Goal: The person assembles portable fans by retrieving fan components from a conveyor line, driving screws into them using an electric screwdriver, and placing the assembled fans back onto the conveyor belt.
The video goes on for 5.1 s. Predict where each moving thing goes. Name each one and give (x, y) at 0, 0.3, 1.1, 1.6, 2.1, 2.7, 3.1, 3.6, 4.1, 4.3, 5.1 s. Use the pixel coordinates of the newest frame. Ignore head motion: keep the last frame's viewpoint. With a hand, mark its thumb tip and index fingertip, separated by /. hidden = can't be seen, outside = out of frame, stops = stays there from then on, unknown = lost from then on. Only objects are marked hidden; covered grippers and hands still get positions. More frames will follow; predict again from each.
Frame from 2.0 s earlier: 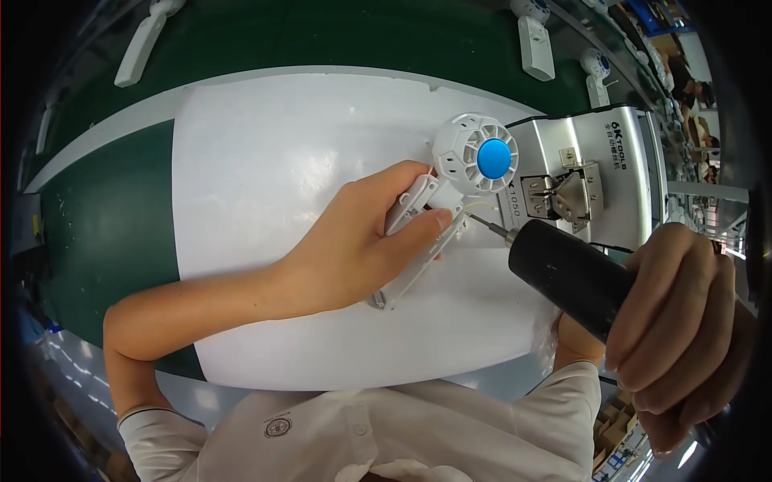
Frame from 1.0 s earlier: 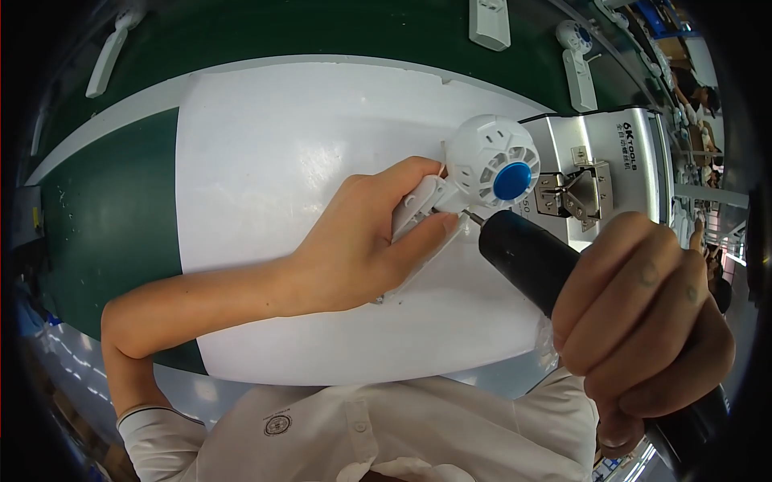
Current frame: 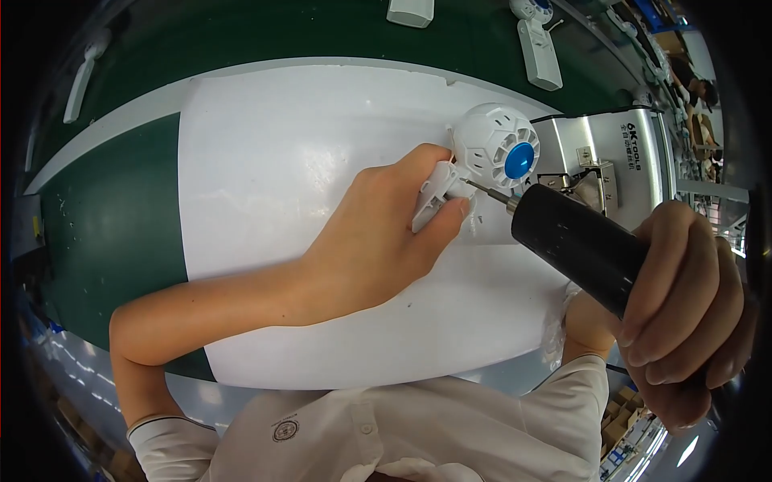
black electric screwdriver: (585, 247) (562, 249) (665, 284) (702, 301) (659, 223) (581, 256) (557, 245) (663, 243) (587, 239) (572, 231) (556, 228)
white handheld fan with blue hub: (456, 187) (455, 191) outside (140, 37) stops
white handheld fan with blue hub: (411, 10) (411, 10) (411, 10) outside (449, 212) (462, 196) (464, 195) (457, 186) (466, 188) (471, 188) (474, 191)
left hand: (451, 208)/(451, 178) (447, 217)/(449, 184) outside outside (464, 231)/(462, 230) (472, 211)/(472, 202) (470, 209)/(469, 192) (465, 206)/(463, 185) (469, 205)/(466, 186) (470, 203)/(466, 185) (468, 218)/(466, 193)
right hand: (646, 422)/(700, 368) (607, 455)/(683, 394) (691, 405)/(713, 379) unknown

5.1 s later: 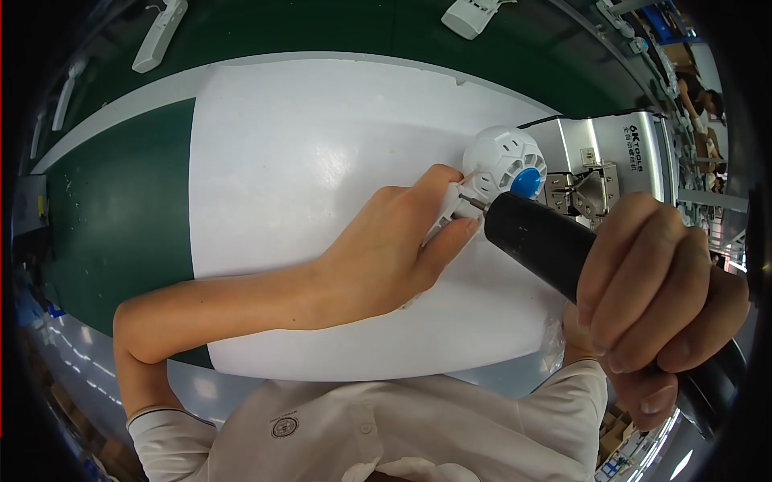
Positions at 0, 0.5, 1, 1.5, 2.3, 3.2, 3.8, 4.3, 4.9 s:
black electric screwdriver: (555, 251) (661, 322) (673, 302) (655, 225) (590, 241) (665, 192) (595, 180) (571, 174) (625, 251)
white handheld fan with blue hub: (464, 202) outside outside stops
white handheld fan with blue hub: (163, 30) (163, 30) (132, 35) (511, 108) (481, 182) (482, 155) (500, 161) (503, 158) outside
left hand: (458, 231)/(457, 204) outside (140, 32)/(132, 52) (451, 93)/(454, 100) (471, 196)/(477, 181) (476, 172)/(478, 157) (492, 178)/(492, 167) (490, 186)/(494, 161) outside

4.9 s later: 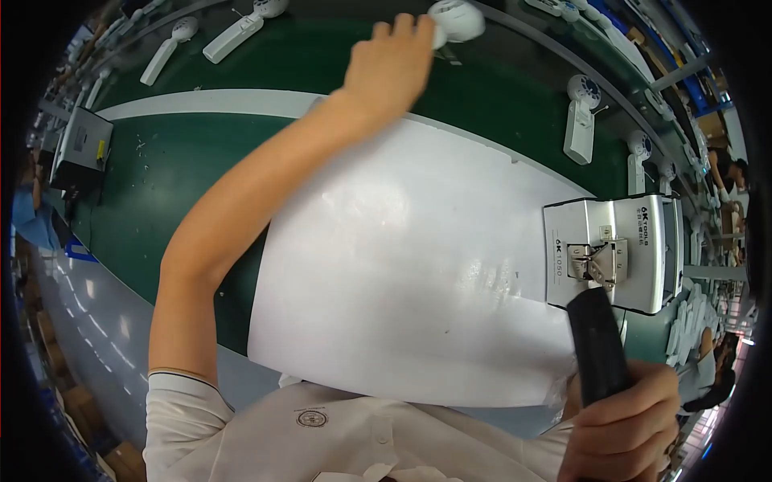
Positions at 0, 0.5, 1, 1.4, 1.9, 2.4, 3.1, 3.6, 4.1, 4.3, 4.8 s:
black electric screwdriver: (600, 347) (663, 338) (668, 290) (627, 294) (598, 283) (585, 289) (614, 293) (593, 282) (588, 304) (651, 369) (667, 335)
white handheld fan with blue hub: (246, 28) (231, 20) (478, 120) (522, 244) (519, 241) (519, 248) (528, 247) (532, 245) (524, 249) (315, 25) (240, 22)
white handheld fan with blue hub: (581, 118) (581, 118) (581, 118) (581, 118) (581, 118) (581, 118) (581, 118) (581, 118) (581, 118) (581, 118) (321, 13)
left hand: (430, 54)/(418, 24) (234, 11)/(226, 22) (483, 113)/(472, 105) (529, 257)/(529, 246) (523, 254)/(526, 243) (519, 261)/(519, 252) (528, 260)/(528, 246) (524, 263)/(527, 245) (508, 270)/(517, 253) (331, 38)/(324, 18) (320, 3)/outside
right hand: (544, 467)/(577, 461) (658, 425)/(677, 413) (712, 320)/(725, 299) (680, 380)/(699, 356) (624, 385)/(646, 360) (580, 400)/(605, 381) (666, 395)/(694, 371) (607, 393)/(643, 370) (600, 423)/(632, 403) (680, 442)/(698, 422) (691, 425)/(707, 405)

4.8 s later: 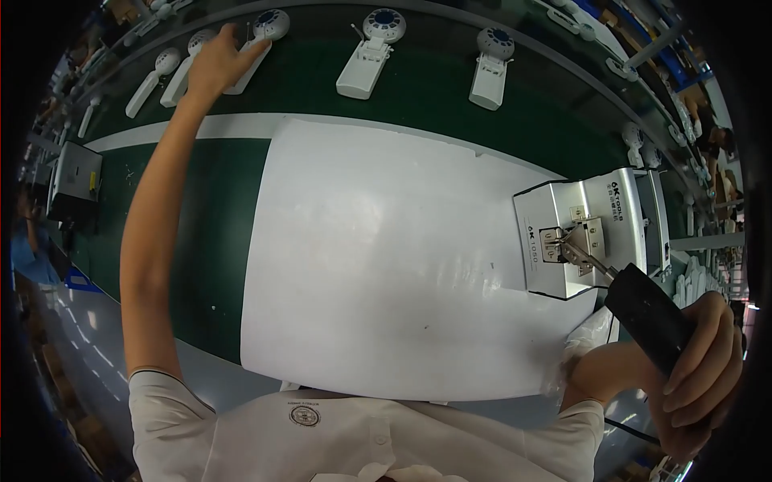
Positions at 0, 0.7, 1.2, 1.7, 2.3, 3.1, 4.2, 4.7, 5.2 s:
black electric screwdriver: (654, 319) (654, 290) (586, 280) (510, 275) (561, 289) (533, 292) (643, 341) (657, 297) (575, 291)
white handheld fan with blue hub: (256, 52) (407, 190) (463, 277) (448, 277) (463, 273) (461, 257) (361, 28) stops
white handheld fan with blue hub: hidden hidden hidden hidden hidden hidden hidden (311, 77) (478, 263)
left hand: (258, 42)/(236, 37) (341, 221)/(369, 186) (427, 285)/(444, 285) (431, 290)/(438, 285) (446, 284)/(458, 281) (435, 276)/(444, 271) (320, 30)/(316, 16) (288, 106)/(300, 76) (441, 283)/(461, 282)
right hand: (700, 423)/(719, 394) (709, 358)/(726, 325) (669, 364)/(694, 312) (555, 376)/(579, 336) (639, 395)/(650, 363) (590, 395)/(607, 365) (707, 393)/(708, 386) (713, 340)/(722, 323) (642, 382)/(666, 347)

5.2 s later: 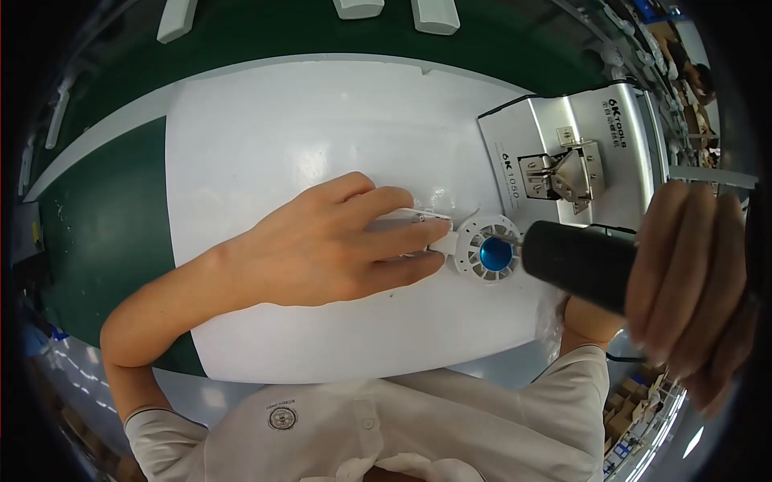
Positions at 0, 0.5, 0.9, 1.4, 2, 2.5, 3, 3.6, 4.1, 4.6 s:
black electric screwdriver: (587, 265) (500, 242) (661, 252) (546, 265) (497, 250) (664, 318) (689, 298) (637, 211) (535, 234) (503, 219)
white handheld fan with blue hub: (434, 239) (405, 240) (416, 225) (417, 208) (407, 212) outside stops
white handheld fan with blue hub: hidden hidden hidden hidden hidden hidden (190, 18) (441, 240) stops
left hand: (395, 251)/(420, 246) (393, 250)/(412, 247) (390, 237)/(408, 231) (394, 228)/(407, 222) (387, 227)/(408, 221) outside (186, 32)/(189, 10) (404, 251)/(426, 248) (407, 236)/(414, 234) (406, 236)/(412, 237)
right hand: (671, 402)/(709, 374) (575, 372)/(610, 324) (694, 390)/(727, 357) (640, 411)/(677, 396) (566, 377)/(599, 343) unknown

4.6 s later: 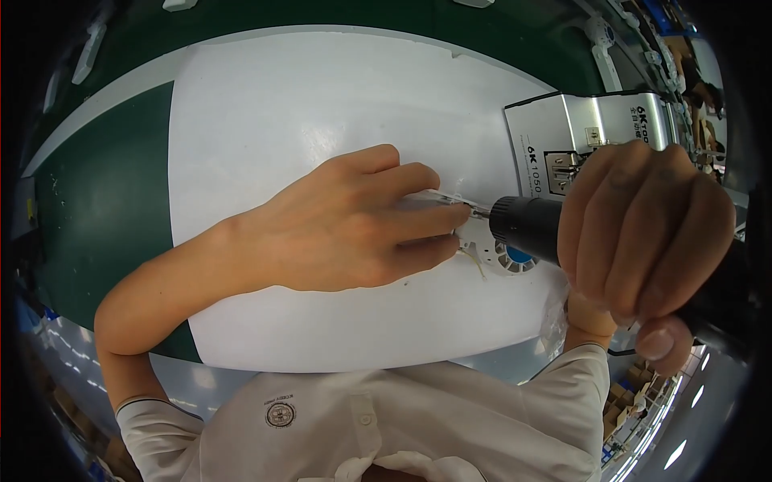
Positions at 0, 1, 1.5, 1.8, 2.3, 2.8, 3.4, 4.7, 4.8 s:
black electric screwdriver: (552, 231) (577, 263) (543, 266) (668, 350) (670, 310) (684, 225) (685, 234) (610, 240) (682, 248)
white handheld fan with blue hub: (456, 229) (467, 209) (451, 213) (388, 79) outside stops
white handheld fan with blue hub: hidden hidden hidden hidden hidden (354, 149) (465, 215) (459, 212) (458, 208)
left hand: (424, 231)/(430, 232) (421, 218)/(432, 214) (415, 217)/(434, 215) (358, 121)/(387, 74) outside (312, 208)/(355, 169) (421, 225)/(442, 222) (416, 219)/(435, 217) (419, 219)/(437, 216)
right hand: (601, 377)/(634, 336) (638, 411)/(665, 397) (587, 412)/(617, 395) unknown

